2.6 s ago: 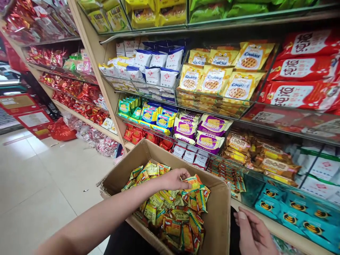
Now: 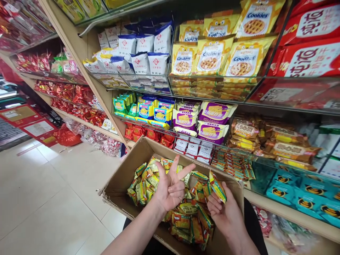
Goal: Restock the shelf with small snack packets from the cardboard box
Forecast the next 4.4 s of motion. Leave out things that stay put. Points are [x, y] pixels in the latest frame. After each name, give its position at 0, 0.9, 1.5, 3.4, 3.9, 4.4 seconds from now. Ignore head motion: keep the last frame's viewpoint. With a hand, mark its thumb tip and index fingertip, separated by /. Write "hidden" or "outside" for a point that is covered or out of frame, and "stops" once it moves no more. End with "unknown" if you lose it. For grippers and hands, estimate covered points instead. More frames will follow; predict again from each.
orange and green snack packet: [217, 188] [208, 194] [273, 203] hidden hidden hidden
left hand: [159, 160]/[182, 158] [196, 177]/[206, 178] [186, 177]/[187, 171] [165, 197]/[166, 192] unknown
right hand: [221, 181]/[221, 194] [225, 186]/[214, 189] [287, 209]/[281, 204] unknown

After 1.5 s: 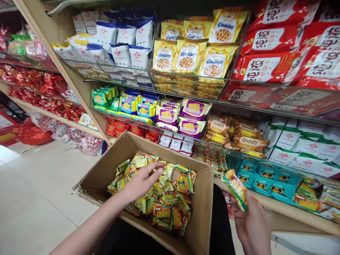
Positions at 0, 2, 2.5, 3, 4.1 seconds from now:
orange and green snack packet: hidden hidden hidden [173, 189] [187, 199]
left hand: [165, 171]/[167, 166] [145, 192]/[147, 188] unknown

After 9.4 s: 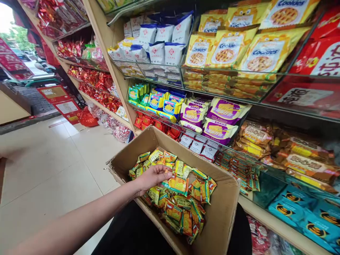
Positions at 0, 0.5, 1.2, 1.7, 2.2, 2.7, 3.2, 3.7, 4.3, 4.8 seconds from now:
orange and green snack packet: [177, 185] [197, 199] [200, 204] [250, 181] hidden hidden hidden hidden hidden hidden
orange and green snack packet: hidden hidden hidden hidden hidden hidden hidden [158, 154] [185, 188] [187, 191]
left hand: [173, 173]/[171, 174] [192, 186]/[185, 184] [193, 179]/[193, 191] [157, 184]/[162, 177] [162, 181]/[166, 179] [163, 180]/[167, 179] [161, 177]/[164, 172] [165, 166]/[163, 166] [181, 174]/[177, 180] [175, 168]/[171, 181]

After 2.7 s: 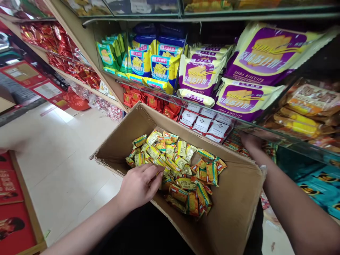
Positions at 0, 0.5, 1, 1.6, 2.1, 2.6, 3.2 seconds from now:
orange and green snack packet: hidden hidden [151, 142] [190, 194] [193, 198] [193, 209] [192, 210]
left hand: [161, 175]/[165, 172] [159, 166]/[162, 160] [162, 156]/[159, 155] [183, 180]/[178, 181] [173, 171]/[169, 185] [172, 177]/[170, 189] [194, 201]/[188, 174]
right hand: [239, 130]/[243, 133] [249, 147]/[253, 146] unknown

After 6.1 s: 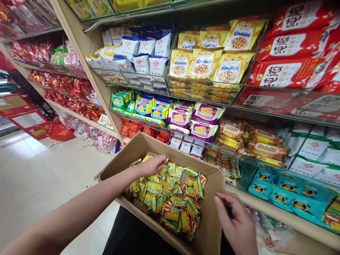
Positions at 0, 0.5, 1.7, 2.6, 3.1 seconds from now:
orange and green snack packet: [164, 167] [189, 191] [221, 158] hidden hidden
left hand: [174, 166]/[171, 162] [183, 174]/[184, 183] [151, 185]/[152, 182] [157, 184]/[157, 185] [158, 184]/[158, 186]
right hand: [217, 199]/[217, 192] [200, 183]/[197, 185] [223, 160]/[226, 160] [213, 155]/[216, 150] unknown

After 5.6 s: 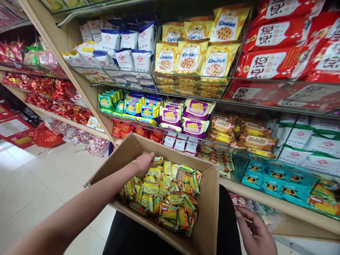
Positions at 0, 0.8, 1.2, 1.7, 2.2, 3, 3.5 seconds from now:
orange and green snack packet: hidden [190, 196] [202, 196] [208, 152] hidden hidden hidden
right hand: [235, 214]/[236, 210] [207, 184]/[204, 194] [215, 201]/[214, 194] [211, 154]/[214, 154] [204, 150]/[206, 150] unknown

